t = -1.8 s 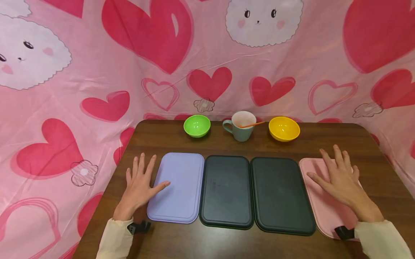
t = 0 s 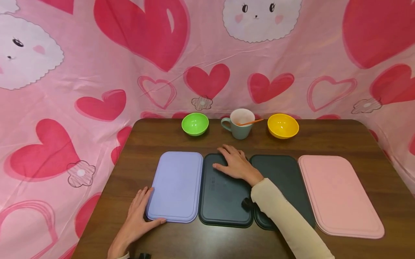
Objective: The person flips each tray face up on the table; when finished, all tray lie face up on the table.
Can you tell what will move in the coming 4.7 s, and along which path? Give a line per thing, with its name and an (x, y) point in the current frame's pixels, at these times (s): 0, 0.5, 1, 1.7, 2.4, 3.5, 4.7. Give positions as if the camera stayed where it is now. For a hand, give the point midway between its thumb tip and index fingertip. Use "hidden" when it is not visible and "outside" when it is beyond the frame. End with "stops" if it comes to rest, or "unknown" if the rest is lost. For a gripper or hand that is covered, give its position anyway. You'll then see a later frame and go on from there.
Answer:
left hand: (158, 205) (159, 207) (159, 207) (161, 211) (155, 208) (157, 211) (165, 214)
right hand: (215, 158) (203, 159) (193, 161) (191, 164) (190, 163) (189, 164) (177, 175)

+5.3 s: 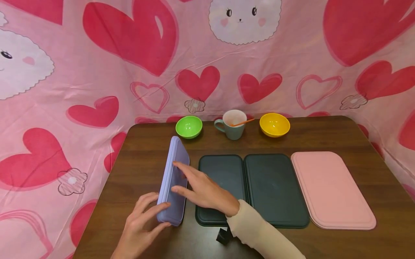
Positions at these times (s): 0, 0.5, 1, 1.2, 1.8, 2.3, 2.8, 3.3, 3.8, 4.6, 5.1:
lavender tray: (174, 181) (181, 180) (186, 181) (186, 181) (186, 183) (185, 186) (182, 185) (180, 185) (175, 185) (167, 187) (161, 188)
left hand: (168, 218) (182, 219) (194, 223) (198, 222) (197, 225) (192, 220) (163, 201) (161, 199) (155, 200) (145, 199) (139, 201)
right hand: (171, 177) (178, 176) (183, 178) (186, 179) (193, 185) (195, 186) (196, 186) (194, 185) (190, 185) (184, 191) (181, 194)

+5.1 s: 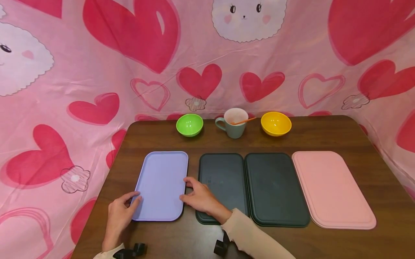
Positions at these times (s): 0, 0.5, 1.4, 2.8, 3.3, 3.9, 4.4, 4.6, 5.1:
left hand: (138, 198) (135, 199) (141, 194) (201, 209) (205, 212) stops
right hand: (181, 192) (178, 193) (186, 185) (223, 158) (226, 156) (230, 160) (229, 161) stops

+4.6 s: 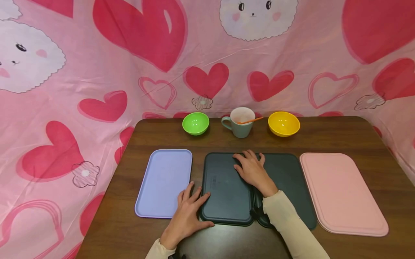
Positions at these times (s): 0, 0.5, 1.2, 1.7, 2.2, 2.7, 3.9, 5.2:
dark green tray: (226, 188) (226, 187) (223, 183) (222, 183) (224, 182) (225, 182) (230, 181) (242, 178)
left hand: (212, 212) (211, 210) (208, 204) (210, 209) (215, 211) (220, 212) (232, 215) (256, 217)
right hand: (234, 162) (234, 162) (235, 159) (234, 159) (233, 159) (229, 159) (230, 161) (244, 163)

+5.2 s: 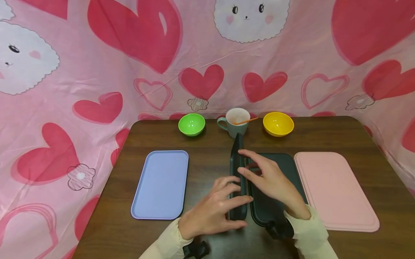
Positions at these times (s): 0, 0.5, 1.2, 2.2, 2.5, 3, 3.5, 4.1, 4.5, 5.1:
dark green tray: (238, 177) (241, 178) (241, 178) (243, 179) (240, 178) (233, 181) (227, 181) (222, 182) (218, 182) (214, 182)
left hand: (252, 216) (261, 217) (266, 219) (224, 197) (223, 199) (215, 207) (209, 209) (203, 211) (199, 211) (198, 216)
right hand: (240, 162) (247, 165) (256, 167) (263, 168) (262, 168) (255, 171) (248, 175) (242, 176) (238, 178) (236, 177)

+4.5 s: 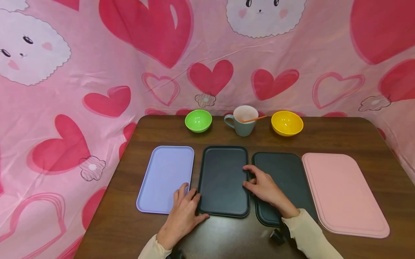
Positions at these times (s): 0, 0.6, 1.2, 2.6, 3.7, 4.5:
left hand: (204, 209) (202, 213) (200, 219) (251, 209) (268, 216) (272, 213)
right hand: (244, 177) (242, 176) (240, 177) (281, 155) (295, 157) (292, 160)

